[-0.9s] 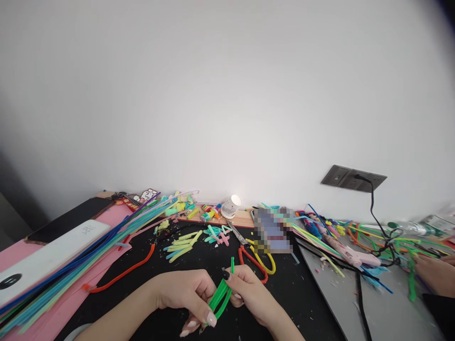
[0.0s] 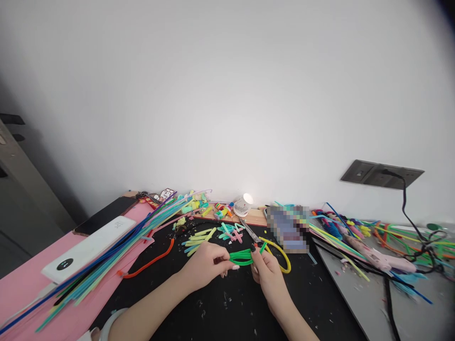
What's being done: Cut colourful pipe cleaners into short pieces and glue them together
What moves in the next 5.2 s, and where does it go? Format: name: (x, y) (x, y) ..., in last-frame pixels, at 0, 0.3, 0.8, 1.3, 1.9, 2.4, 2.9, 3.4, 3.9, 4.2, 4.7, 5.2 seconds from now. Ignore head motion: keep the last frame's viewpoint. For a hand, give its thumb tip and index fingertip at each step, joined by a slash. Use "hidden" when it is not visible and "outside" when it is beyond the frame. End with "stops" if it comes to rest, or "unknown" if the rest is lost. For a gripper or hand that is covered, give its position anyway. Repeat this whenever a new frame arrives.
green pipe cleaner: (241, 258) (241, 258) (240, 257) (239, 257) (231, 290) (229, 295) (231, 296) (230, 268) (234, 270) (233, 264) (236, 259) (237, 256)
left hand: (238, 264)/(226, 271) (237, 265)/(223, 271) (237, 262)/(224, 278) (235, 263)/(219, 269) (242, 284)/(230, 287) (243, 289)/(235, 291) (242, 287)/(231, 292) (236, 251)/(229, 263) (238, 257)/(235, 257) (235, 251)/(230, 255) (238, 255)/(237, 250) (237, 254)/(238, 248)
right hand: (253, 248)/(259, 266) (251, 249)/(256, 267) (251, 248)/(255, 268) (250, 249)/(255, 269) (237, 264)/(247, 283) (241, 261)/(251, 274) (239, 262)/(248, 275) (243, 257)/(247, 270) (240, 258)/(243, 271) (240, 261)/(235, 268) (238, 260)/(238, 267) (241, 255)/(238, 263)

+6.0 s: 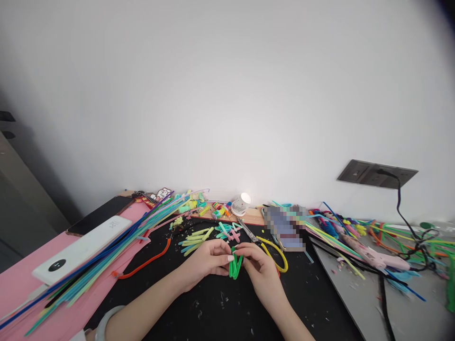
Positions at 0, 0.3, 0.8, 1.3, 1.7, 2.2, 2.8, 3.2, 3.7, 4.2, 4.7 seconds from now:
green pipe cleaner: (235, 263) (233, 257) (233, 254) (234, 254) (223, 237) (222, 231) (226, 239) (234, 266) (234, 265) (234, 264) (217, 229)
red and yellow handled scissors: (257, 242) (257, 242) (257, 242) (257, 242) (257, 243) (254, 244) (257, 246) (253, 249) (253, 248) (252, 247) (251, 251)
left hand: (234, 254)/(231, 255) (233, 253)/(226, 247) (231, 249)/(235, 240) (230, 248)/(233, 242) (224, 236)/(219, 233) (215, 232)/(217, 227) (225, 240)/(228, 235) (238, 267)/(236, 270) (237, 275)/(232, 270) (236, 270)/(233, 272) (223, 234)/(222, 236)
right hand: (243, 257)/(235, 256) (242, 255)/(238, 247) (242, 253)/(241, 254) (244, 253)/(243, 251) (262, 254)/(257, 239) (265, 262)/(261, 249) (247, 249)/(249, 258) (241, 258)/(245, 255) (240, 258)/(245, 254) (240, 257)/(246, 255) (249, 250)/(245, 264)

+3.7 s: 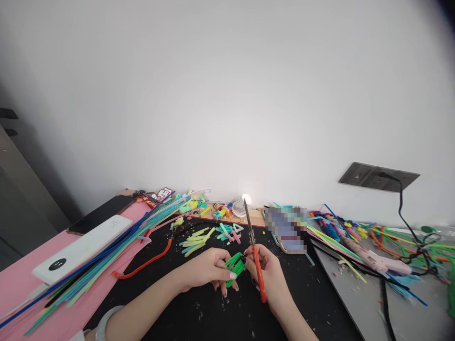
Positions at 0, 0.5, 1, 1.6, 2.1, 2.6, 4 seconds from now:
green pipe cleaner: (235, 266) (235, 265) (218, 230) (216, 226) (216, 225) (218, 225) (228, 240)
red and yellow handled scissors: (255, 250) (254, 249) (253, 252) (250, 259) (247, 265) (247, 266) hidden
left hand: (239, 276)/(233, 272) (237, 272)/(234, 274) (224, 235)/(223, 237) (222, 230)/(223, 232) (222, 231)/(223, 232) (225, 233)/(226, 231) (235, 249)/(234, 246)
right hand: (241, 260)/(246, 256) (241, 258)/(248, 256) (251, 252)/(246, 266) (253, 257)/(242, 277) (250, 264)/(239, 290) (252, 266)/(241, 292) unknown

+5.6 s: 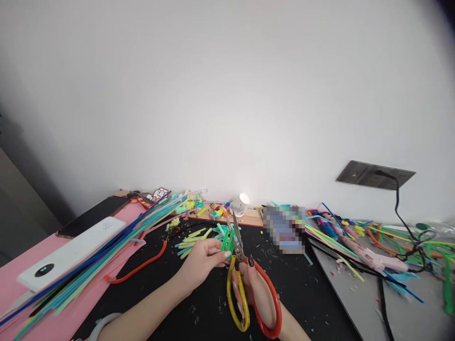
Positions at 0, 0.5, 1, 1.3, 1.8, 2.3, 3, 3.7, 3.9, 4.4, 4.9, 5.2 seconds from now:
green pipe cleaner: (228, 242) (229, 241) (221, 232) (220, 231) (235, 261) (241, 259) (234, 272) (233, 271) (232, 271) (231, 274) (229, 270) (227, 269)
red and yellow handled scissors: (242, 260) (248, 256) (258, 249) (260, 250) (256, 249) (260, 246) (244, 255) (246, 253) (248, 252) (252, 250) (251, 250) (247, 252)
left hand: (233, 252)/(229, 255) (232, 250)/(226, 254) (222, 238)/(223, 240) (219, 237)/(222, 238) (225, 258)/(240, 254) (225, 250)/(230, 248) (234, 284)/(233, 282) (234, 280)/(227, 285) (235, 281)/(224, 285) (233, 288)/(225, 291) (235, 273)/(230, 279) (235, 268)/(226, 278)
right hand: (251, 258)/(236, 285) (252, 249)/(244, 277) (249, 250)/(256, 266) (247, 252)/(257, 264) (241, 256)/(249, 257) (249, 260)/(251, 252) (239, 271)/(244, 264) (234, 271)/(242, 261) (236, 268)/(242, 258) (240, 262)/(243, 253) (239, 259)/(242, 254) (234, 265)/(239, 257)

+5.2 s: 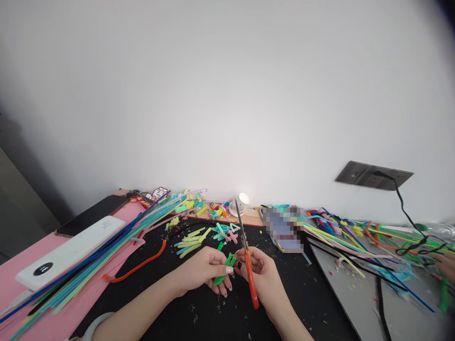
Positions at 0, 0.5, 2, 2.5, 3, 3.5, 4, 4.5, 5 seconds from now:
green pipe cleaner: (226, 268) (224, 252) (220, 239) stops
red and yellow handled scissors: (247, 251) (253, 248) (243, 265) stops
left hand: (235, 267)/(226, 277) (229, 247)/(223, 261) (222, 243)/(217, 247) (223, 244)/(217, 246) (222, 243)/(216, 246) stops
right hand: (234, 264)/(239, 257) (242, 252)/(245, 252) (242, 263)/(238, 291) (241, 265)/(236, 292) (243, 262)/(236, 289) (242, 264)/(238, 287) (243, 263)/(238, 286) (242, 263)/(238, 286) (239, 261)/(238, 286)

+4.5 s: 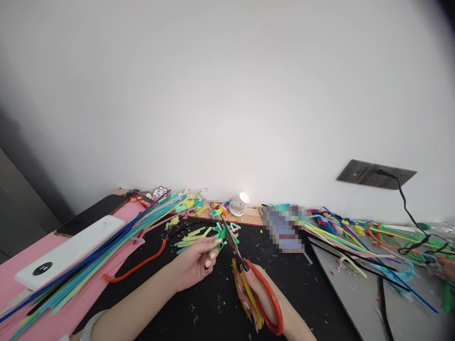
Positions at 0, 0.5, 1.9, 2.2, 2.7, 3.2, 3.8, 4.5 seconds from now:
green pipe cleaner: (220, 240) (219, 240) (217, 246) (219, 248) (217, 236) (203, 232) hidden hidden
red and yellow handled scissors: (243, 265) (243, 264) (255, 250) stops
left hand: (221, 240)/(215, 244) (221, 240)/(216, 244) (218, 249)/(220, 242) (215, 252)/(220, 254) (208, 239)/(215, 240) (192, 235)/(198, 234) (212, 237)/(215, 232) (212, 237)/(224, 239)
right hand: (242, 263)/(238, 287) (239, 261)/(238, 287) (249, 245)/(253, 266) stops

